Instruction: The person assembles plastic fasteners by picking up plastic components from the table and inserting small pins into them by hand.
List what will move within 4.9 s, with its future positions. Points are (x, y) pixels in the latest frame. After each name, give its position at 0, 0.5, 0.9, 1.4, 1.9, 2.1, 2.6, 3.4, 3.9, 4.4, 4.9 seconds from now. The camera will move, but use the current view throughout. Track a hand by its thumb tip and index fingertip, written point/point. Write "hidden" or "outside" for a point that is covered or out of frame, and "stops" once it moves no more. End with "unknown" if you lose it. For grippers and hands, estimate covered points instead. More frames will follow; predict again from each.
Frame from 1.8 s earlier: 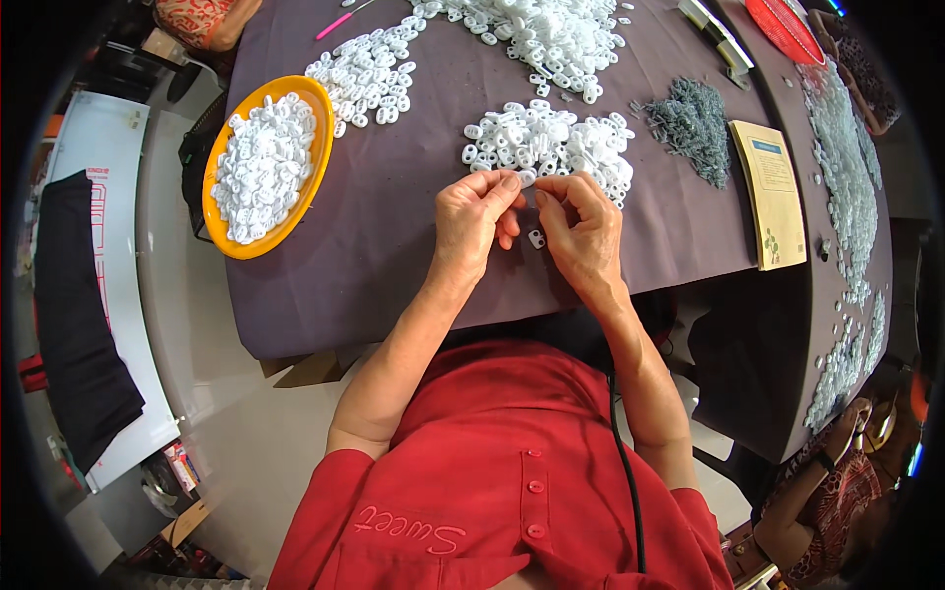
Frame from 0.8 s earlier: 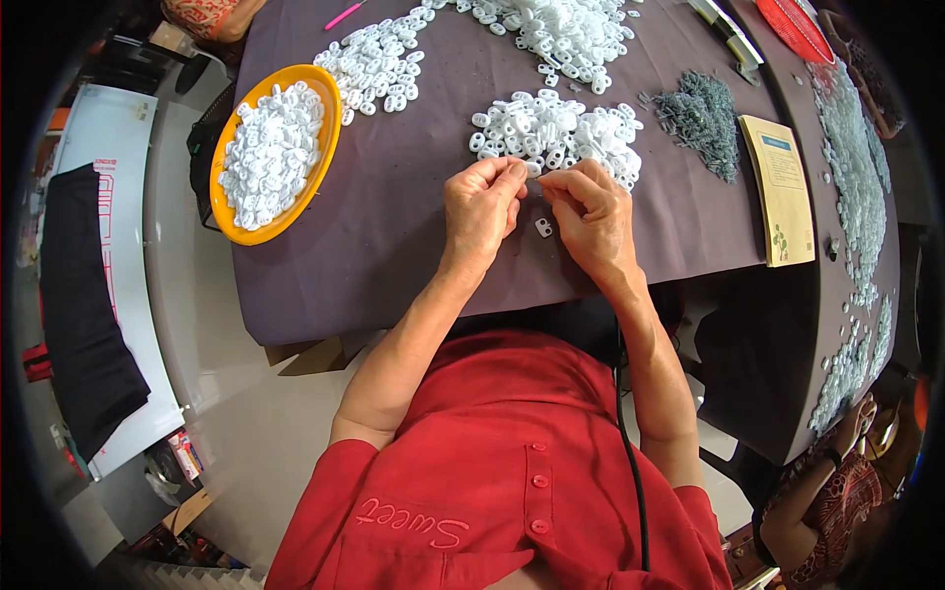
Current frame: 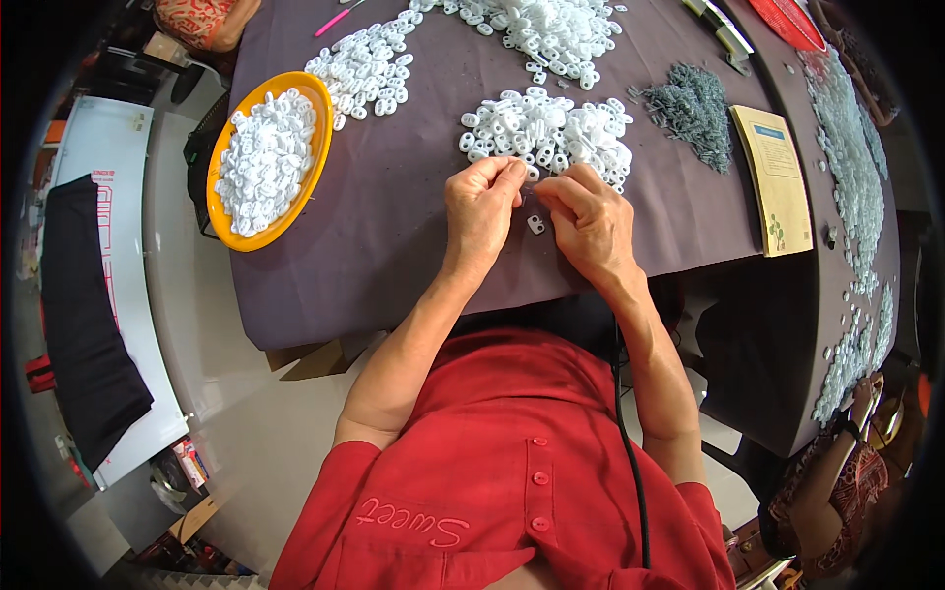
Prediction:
white oval plastic fastener shell: (529, 173) (519, 186) (521, 189) (517, 194) (508, 164) (495, 188) (501, 192) (489, 203) (481, 209) stops
small white two-hole plastic insert: (536, 224) (536, 224) (536, 224) (536, 224) (536, 224) (536, 224) (536, 224) (489, 214) (533, 224) (543, 229) (543, 234)
left hand: (521, 166)/(528, 170) (510, 178)/(516, 182) (511, 187)/(518, 185) (507, 193)/(513, 190) (494, 161)/(507, 161) (482, 183)/(495, 182) (487, 183)/(499, 179) (480, 202)/(476, 193) (534, 226)/(526, 212) (541, 225)/(543, 224) (540, 229)/(542, 225)
right hand: (555, 201)/(545, 190) (744, 112)/(742, 108) (747, 69)/(750, 69) (736, 76)/(740, 75) (619, 147)/(614, 137) (567, 203)/(561, 191) (546, 212)/(542, 199) (524, 204)/(517, 198) (577, 200)/(576, 194) (567, 228)/(560, 219) (562, 231)/(555, 222)

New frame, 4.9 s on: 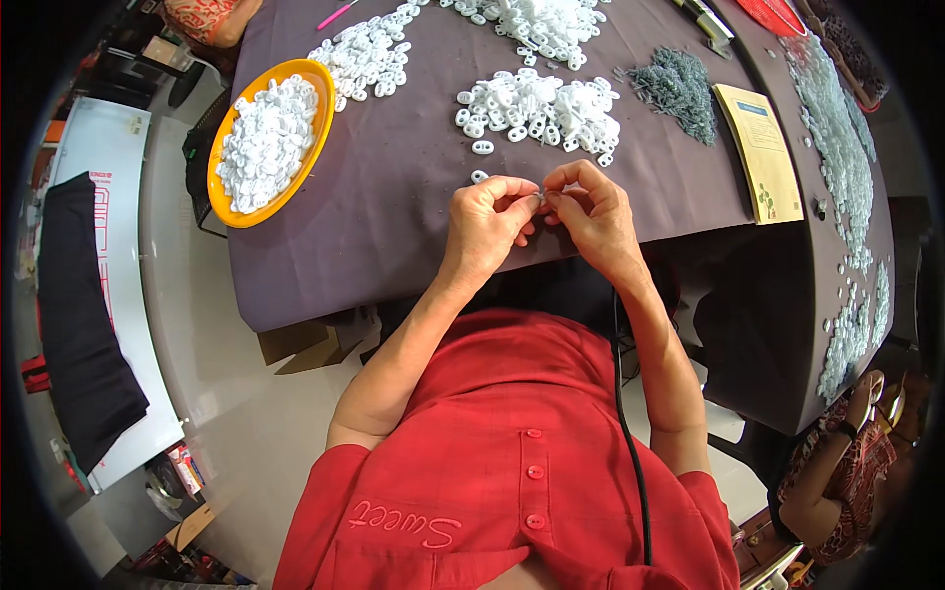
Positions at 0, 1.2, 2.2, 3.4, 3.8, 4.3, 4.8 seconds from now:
white oval plastic fastener shell: (480, 176) (480, 176) hidden (507, 179) (515, 170) stops
small white two-hole plastic insert: (539, 198) (513, 200) (477, 193) (502, 185) (509, 175) (510, 173) hidden
left hand: (535, 195)/(537, 191) (514, 195)/(514, 194) (472, 189)/(473, 190) (498, 182)/(498, 185) (506, 171)/(508, 173) (505, 175)/(508, 171) (506, 167)/(510, 162)
right hand: (557, 196)/(550, 187) (534, 200)/(526, 190) (504, 177)/(510, 169) (516, 181)/(514, 171) (518, 176)/(517, 163) (521, 179)/(517, 165) (515, 192)/(513, 155)

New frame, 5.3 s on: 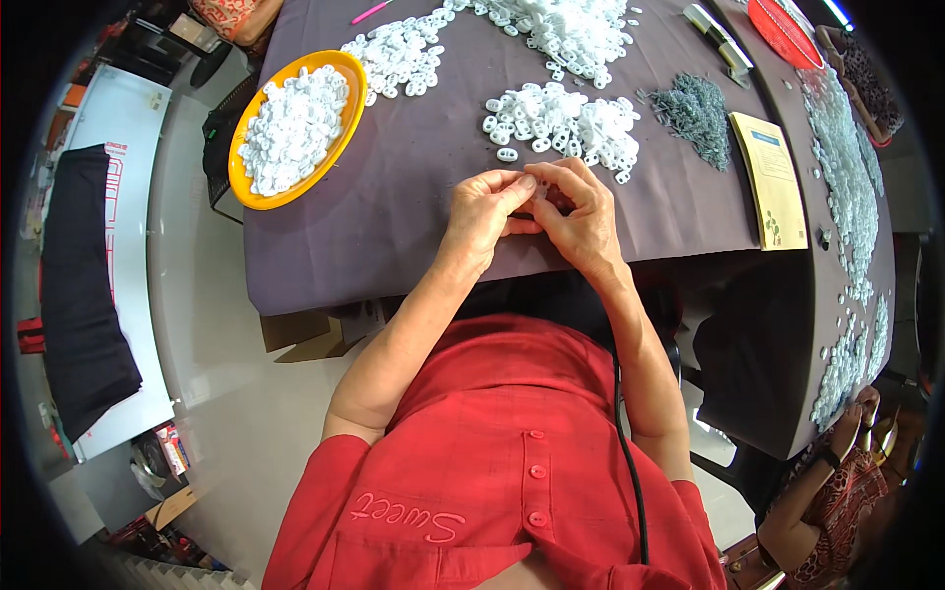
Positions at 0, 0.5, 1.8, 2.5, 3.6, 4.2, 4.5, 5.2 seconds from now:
left hand: (528, 178)/(539, 179) (529, 177)/(536, 182) (521, 185)/(534, 191) (519, 180)/(531, 193) (525, 183)/(537, 190) (524, 188)/(534, 197) stops
right hand: (540, 196)/(533, 169) (534, 201)/(532, 174) (537, 201)/(530, 181) (533, 203)/(526, 181) (541, 202)/(545, 173) (540, 208)/(541, 176) (539, 207)/(542, 176) (532, 214)/(533, 189)

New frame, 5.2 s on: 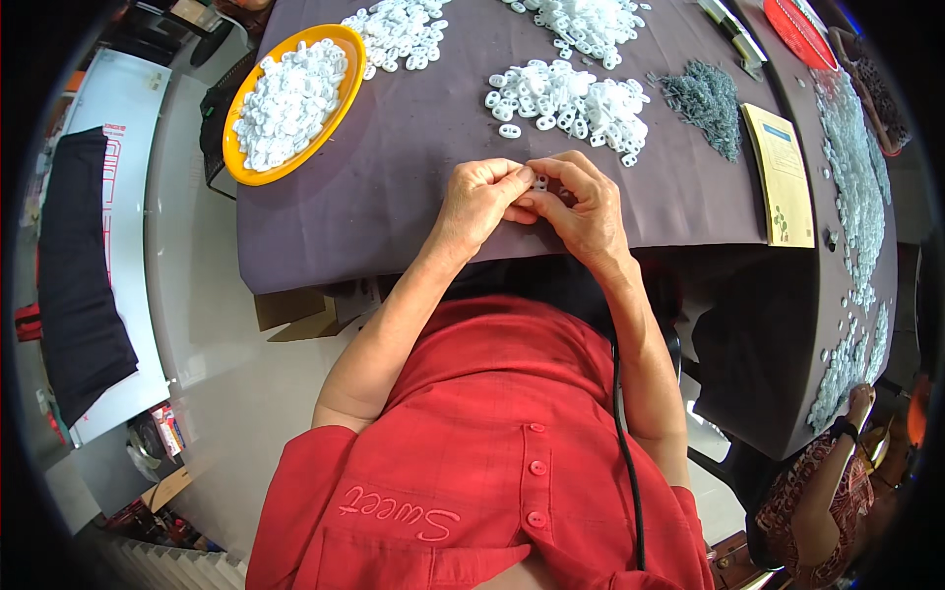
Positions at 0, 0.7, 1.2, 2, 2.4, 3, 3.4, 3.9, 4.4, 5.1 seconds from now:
right hand: (533, 193)/(535, 167) (538, 189)/(539, 167) (540, 186)/(541, 164) (541, 191)/(540, 173) (540, 189)/(540, 170) (540, 190)/(541, 166) (541, 192)/(544, 176) (541, 181)/(539, 173) (577, 149)/(578, 140) (576, 159)/(578, 153)

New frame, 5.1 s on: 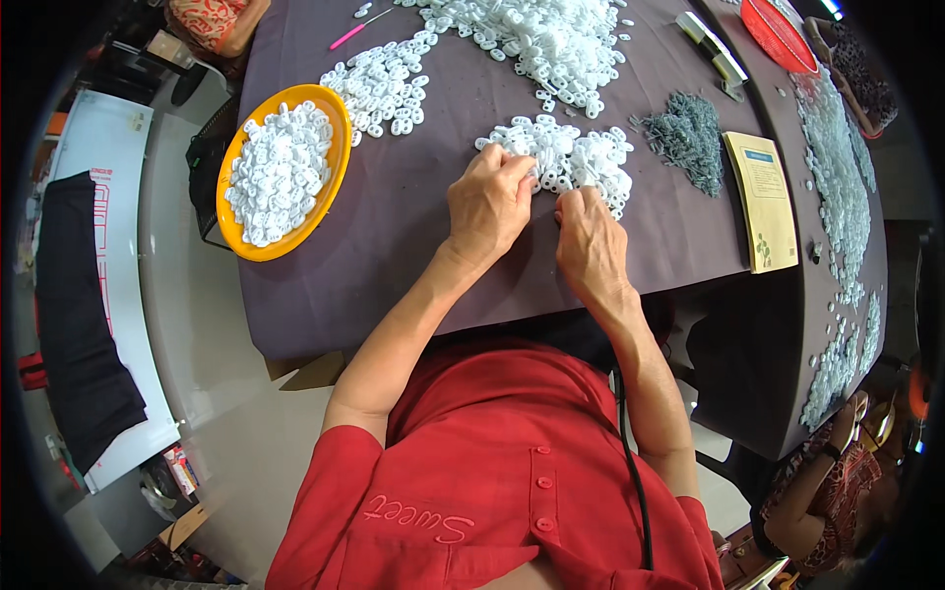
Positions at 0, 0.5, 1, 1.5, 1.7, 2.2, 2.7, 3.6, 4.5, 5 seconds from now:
white oval plastic fastener shell: hidden (528, 218) (528, 218) (528, 218) (528, 218) (528, 218) (528, 218) (528, 218) (543, 230) (543, 230)
small white two-hole plastic insert: hidden (513, 176) (515, 179) (540, 227) (542, 230) (545, 241) (544, 246) (512, 243) (528, 242) (527, 242)
small grey pin: hidden hidden hidden (550, 224) (550, 230) (554, 240) (549, 243) (515, 236) (531, 237) (530, 238)
left hand: (530, 182)/(529, 168) (506, 184)/(504, 173) (513, 176)/(514, 171) (545, 228)/(547, 224) (539, 232)/(541, 225) (542, 237)/(545, 237) (542, 241)/(542, 243) (509, 242)/(511, 239) (525, 239)/(526, 240) (522, 239)/(524, 238)
right hand: (564, 215)/(567, 210) (576, 218)/(576, 210) (573, 221)/(571, 213) (556, 228)/(554, 223) (558, 234)/(556, 227) (568, 234)/(564, 222) (560, 238)/(553, 231) (542, 228)/(537, 219) (551, 230)/(544, 217) (551, 230)/(545, 215)

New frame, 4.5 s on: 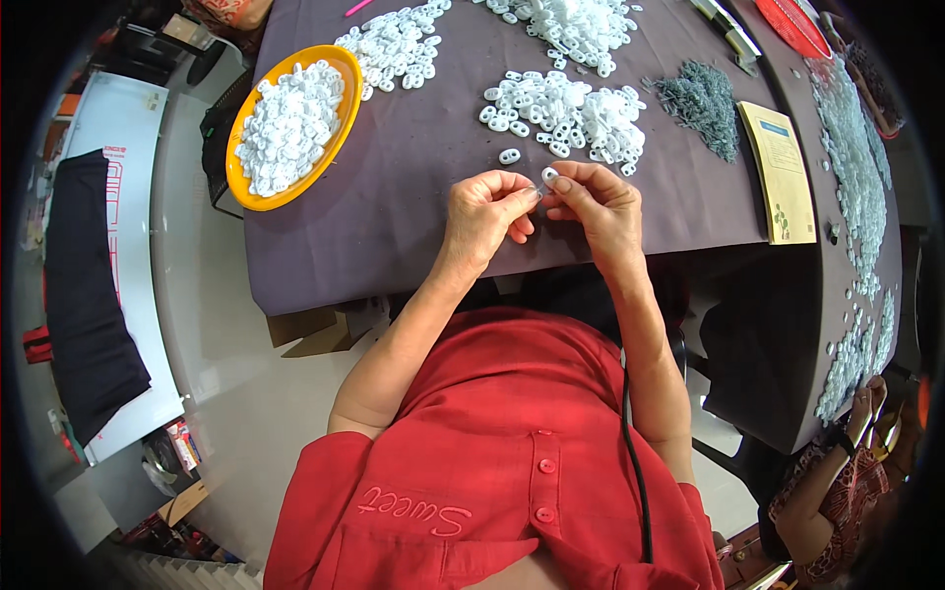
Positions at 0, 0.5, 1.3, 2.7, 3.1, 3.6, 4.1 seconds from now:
white oval plastic fastener shell: (551, 176) (551, 176) (569, 169) (568, 178) stops
small white two-hole plastic insert: (536, 192) (535, 193) (545, 178) (557, 188) stops
small grey pin: (539, 187) (538, 188) (548, 170) hidden hidden hidden hidden
left hand: (533, 188)/(534, 191) (530, 188)/(532, 189) (540, 176)/(544, 177) (557, 186)/(555, 189) stops
right hand: (559, 179)/(553, 168) (560, 179)/(554, 166) (569, 175)/(570, 159) (576, 181)/(572, 167) stops

